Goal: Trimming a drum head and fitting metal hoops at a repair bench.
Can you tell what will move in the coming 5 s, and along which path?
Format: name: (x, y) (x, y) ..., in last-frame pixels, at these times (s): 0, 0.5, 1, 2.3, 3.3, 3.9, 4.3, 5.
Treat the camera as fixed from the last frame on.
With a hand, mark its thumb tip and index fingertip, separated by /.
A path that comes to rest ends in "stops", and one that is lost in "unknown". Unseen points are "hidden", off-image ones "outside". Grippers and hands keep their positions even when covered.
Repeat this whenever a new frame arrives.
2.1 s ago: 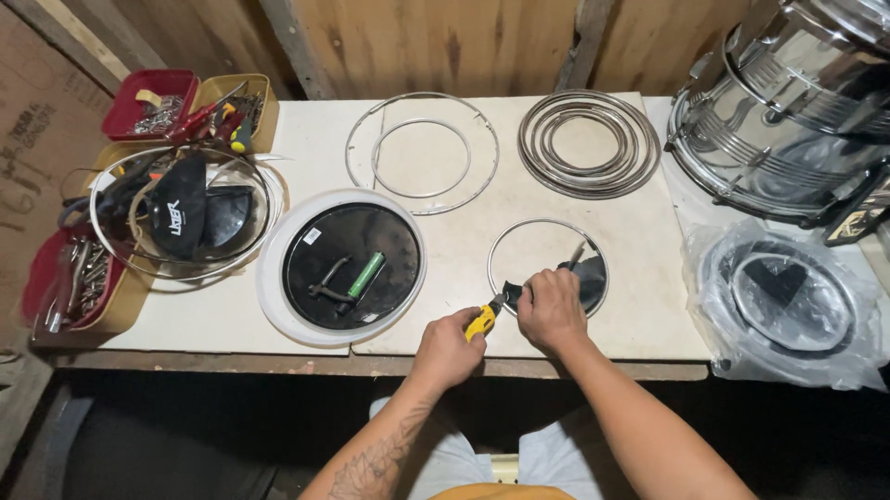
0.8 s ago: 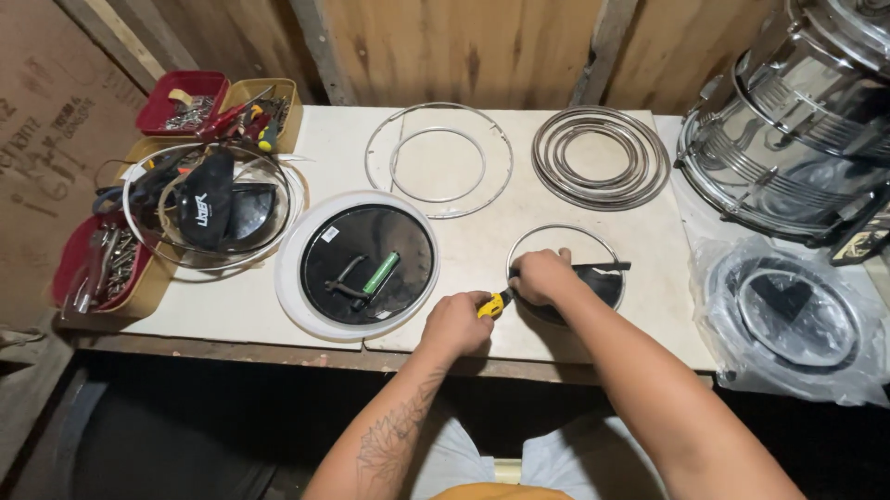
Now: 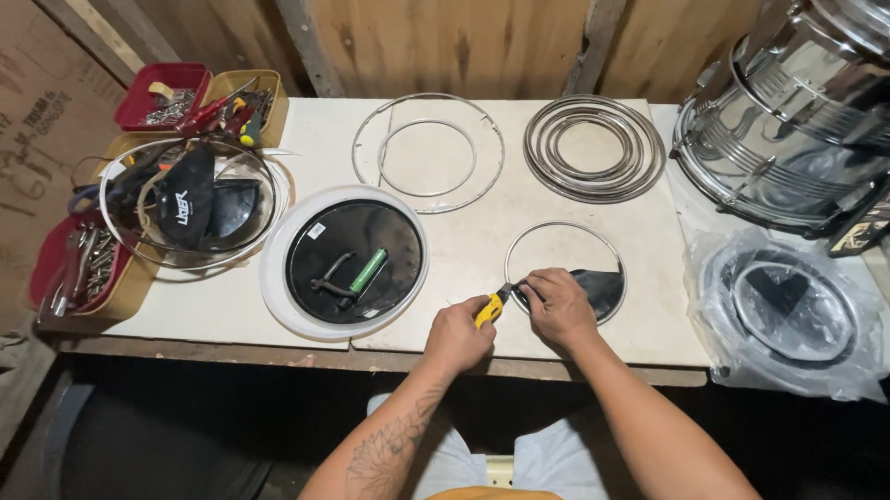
yellow utility knife: (491, 310) (502, 319) (520, 331) (452, 298) (464, 318) (488, 332) (468, 310) (500, 335)
cut piece of black drum skin: (590, 290) (593, 294) (595, 295) (498, 294) (497, 291) (511, 286) (516, 301) (506, 282)
small metal hoop: (565, 275) (571, 276) (573, 274) (523, 268) (524, 266) (533, 267) (552, 316) (536, 260)
left hand: (489, 323)/(487, 297) (500, 333)/(496, 306) (517, 346)/(515, 321) (448, 312)/(449, 289) (462, 331)/(460, 305) (487, 348)/(483, 322) (463, 324)/(464, 301) (500, 353)/(492, 322)
right hand: (523, 286)/(522, 282) (541, 279)/(547, 286) (573, 270)/(573, 278) (512, 300)/(503, 292) (503, 288)/(505, 288) (518, 269)/(521, 276) (535, 275)/(535, 261) (498, 260)/(495, 261)

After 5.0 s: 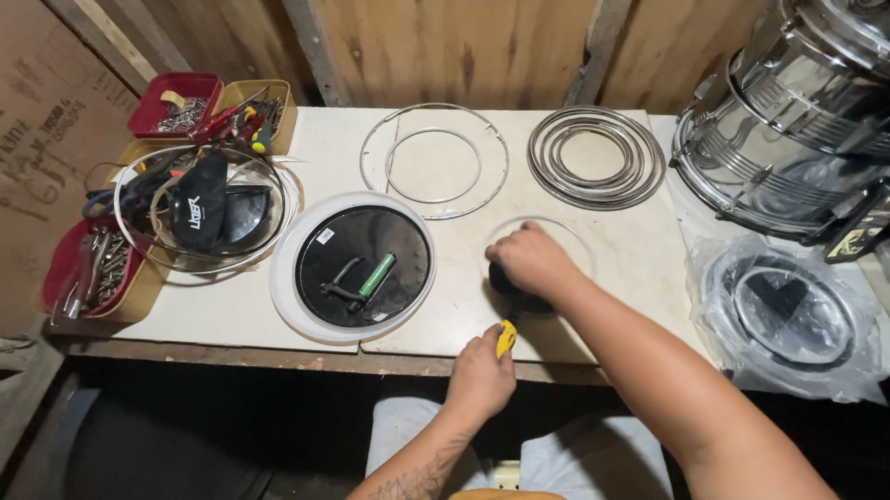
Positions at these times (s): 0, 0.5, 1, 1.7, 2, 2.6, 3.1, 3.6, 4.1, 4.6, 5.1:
yellow utility knife: (506, 337) (495, 322) (490, 320) (475, 309) (464, 302) (487, 326) (492, 320) (490, 308) (502, 326) (523, 337) (513, 336)
cut piece of black drum skin: (512, 286) (512, 287) (547, 289) (523, 289) (513, 293) (512, 290) (518, 284) (529, 295) (535, 289) (565, 280) (577, 248)
small metal hoop: (541, 264) (526, 260) (527, 263) (533, 266) (533, 268) (533, 268) (544, 266) (559, 277) stops
left hand: (506, 355)/(498, 325) (496, 334)/(489, 312) (490, 336)/(482, 312) (472, 326)/(468, 302) (462, 315)/(459, 294) (485, 340)/(478, 316) (491, 333)/(484, 310) (488, 320)/(486, 299) (501, 340)/(496, 315) (522, 351)/(517, 327) (514, 351)/(506, 324)
right hand: (504, 264)/(501, 266) (517, 268)/(503, 254) (590, 296)/(573, 276) (524, 300)/(512, 283) (515, 290)/(509, 280) (520, 283)/(518, 279) (531, 277)/(527, 271) (539, 288)/(537, 274) (553, 278)/(553, 272) (584, 258)/(586, 253) (608, 256)/(601, 260)

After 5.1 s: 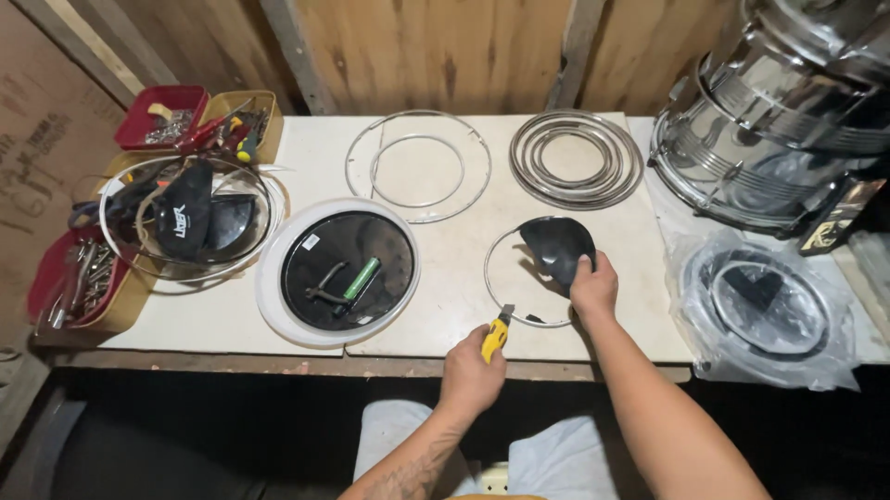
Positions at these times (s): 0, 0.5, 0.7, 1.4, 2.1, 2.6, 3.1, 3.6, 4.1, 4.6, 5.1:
yellow utility knife: (495, 337) (533, 340) (537, 345) (533, 338) (527, 330) (482, 298) (447, 279) (197, 222) (185, 314) (304, 326) (379, 309)
cut piece of black drum skin: (558, 250) (554, 247) (550, 248) (533, 262) (533, 265) (536, 263) (501, 262) (248, 204) (162, 202) stops
tiny black scrap: (534, 318) (534, 318) (534, 318) (534, 318) (534, 318) (534, 318) (534, 318) (534, 318) (441, 222) (448, 231) hidden
left hand: (495, 352)/(488, 326) (521, 371)/(533, 341) (528, 385)/(537, 348) (522, 365)/(531, 343) (517, 351)/(525, 335) (477, 324)/(488, 308) (467, 294)/(444, 280) (234, 230)/(213, 236) (202, 311)/(197, 323) (316, 330)/(306, 323) (393, 317)/(386, 315)
right hand: (587, 256)/(582, 261) (584, 261)/(580, 264) (582, 262)/(577, 258) (565, 272)/(566, 254) (567, 270)/(565, 256) (573, 265)/(571, 258) (524, 264)/(526, 265) (469, 277)/(472, 274) (447, 231)/(455, 232) (461, 241)/(469, 240) (427, 309)/(434, 307)

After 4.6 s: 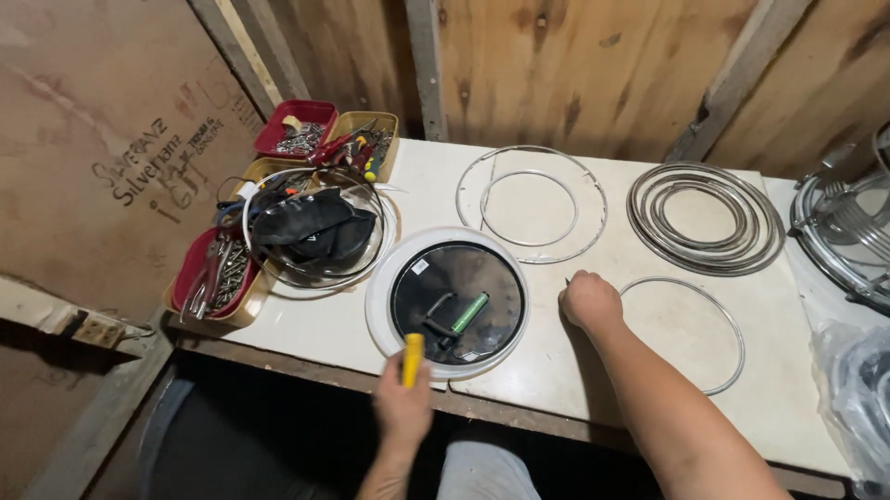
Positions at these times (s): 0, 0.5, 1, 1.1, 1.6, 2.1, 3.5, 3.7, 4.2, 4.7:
yellow utility knife: (413, 358) (493, 356) (478, 346) (420, 299) (233, 156) (463, 250) (463, 193) (486, 209) (621, 295) (573, 233)
small metal hoop: (677, 336) (677, 336) (677, 336) (677, 336) (677, 336) (677, 336) (677, 336) (677, 336) (663, 326) (617, 297)
small metal hoop: (528, 208) (528, 208) (528, 208) (528, 208) (528, 208) (528, 208) (503, 200) (529, 201) stops
left hand: (425, 365)/(414, 355) (509, 367)/(498, 362) (486, 362)/(472, 354) (437, 318)/(413, 311) (242, 184)/(229, 175) (452, 267)/(453, 259) (485, 206)/(474, 205) (501, 227)/(499, 222) (598, 309)/(597, 303) (574, 270)/(573, 260)
right hand: (575, 293)/(580, 291) (540, 363)/(547, 361) (536, 423)/(536, 407) (560, 433)/(555, 416) (695, 461)/(691, 454) (668, 421)/(676, 401) (656, 444)/(690, 390) (656, 442)/(690, 390) (664, 440)/(678, 390) (665, 440)/(679, 391)

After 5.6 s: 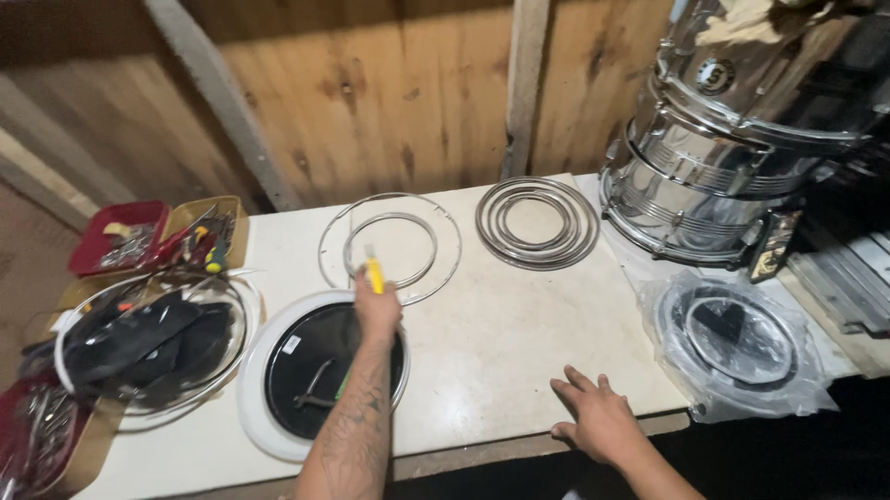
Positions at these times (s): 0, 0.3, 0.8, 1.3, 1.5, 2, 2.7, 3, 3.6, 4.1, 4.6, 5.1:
yellow utility knife: (374, 275) (443, 321) (461, 360) stops
green-handled cutter: (349, 380) (349, 380) (349, 380) (349, 380) (353, 369) (243, 397) (165, 446) stops
small dark pliers: (311, 392) (311, 392) (311, 392) (309, 363) (346, 380) (256, 404) (206, 447) (185, 456) stops
round black drum head: (334, 372) (334, 372) (334, 372) (334, 372) (334, 372) (334, 372) (334, 372) (334, 372) (339, 365) (292, 336) (275, 328) (283, 327)
left hand: (388, 284)/(365, 267) (447, 340)/(438, 300) (375, 376)/(371, 356) (316, 383)/(314, 366) (346, 387)/(343, 370) (245, 417)/(245, 408) (184, 473)/(197, 441) (244, 421)/(249, 401) (315, 432)/(323, 413) (227, 395)/(223, 384) (208, 400)/(196, 402) (209, 400)/(200, 401)

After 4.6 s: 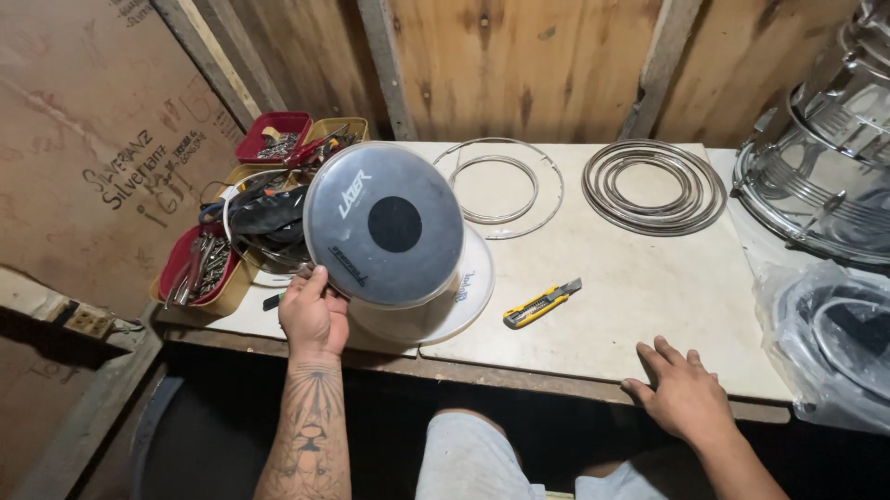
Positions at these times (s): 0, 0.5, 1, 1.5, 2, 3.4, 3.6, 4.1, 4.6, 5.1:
round black drum head: (385, 224) (391, 225) (398, 232) (378, 248) (391, 240) (418, 305) stops
left hand: (325, 268)/(316, 265) (325, 267)/(319, 265) (325, 269)/(319, 265) (335, 274)/(317, 265) (371, 275)/(359, 263) (453, 338)/(436, 333) (499, 339)/(489, 329) (561, 323)/(551, 293) (556, 320)/(546, 296) (553, 319)/(542, 296)
right hand: (626, 382)/(642, 348) (625, 383)/(641, 349) (624, 382)/(641, 348) (624, 382)/(641, 348) (623, 383)/(641, 349) (622, 383)/(639, 348) (622, 384)/(639, 346) (660, 335)/(676, 318) (664, 333)/(674, 324) (664, 332)/(674, 328)

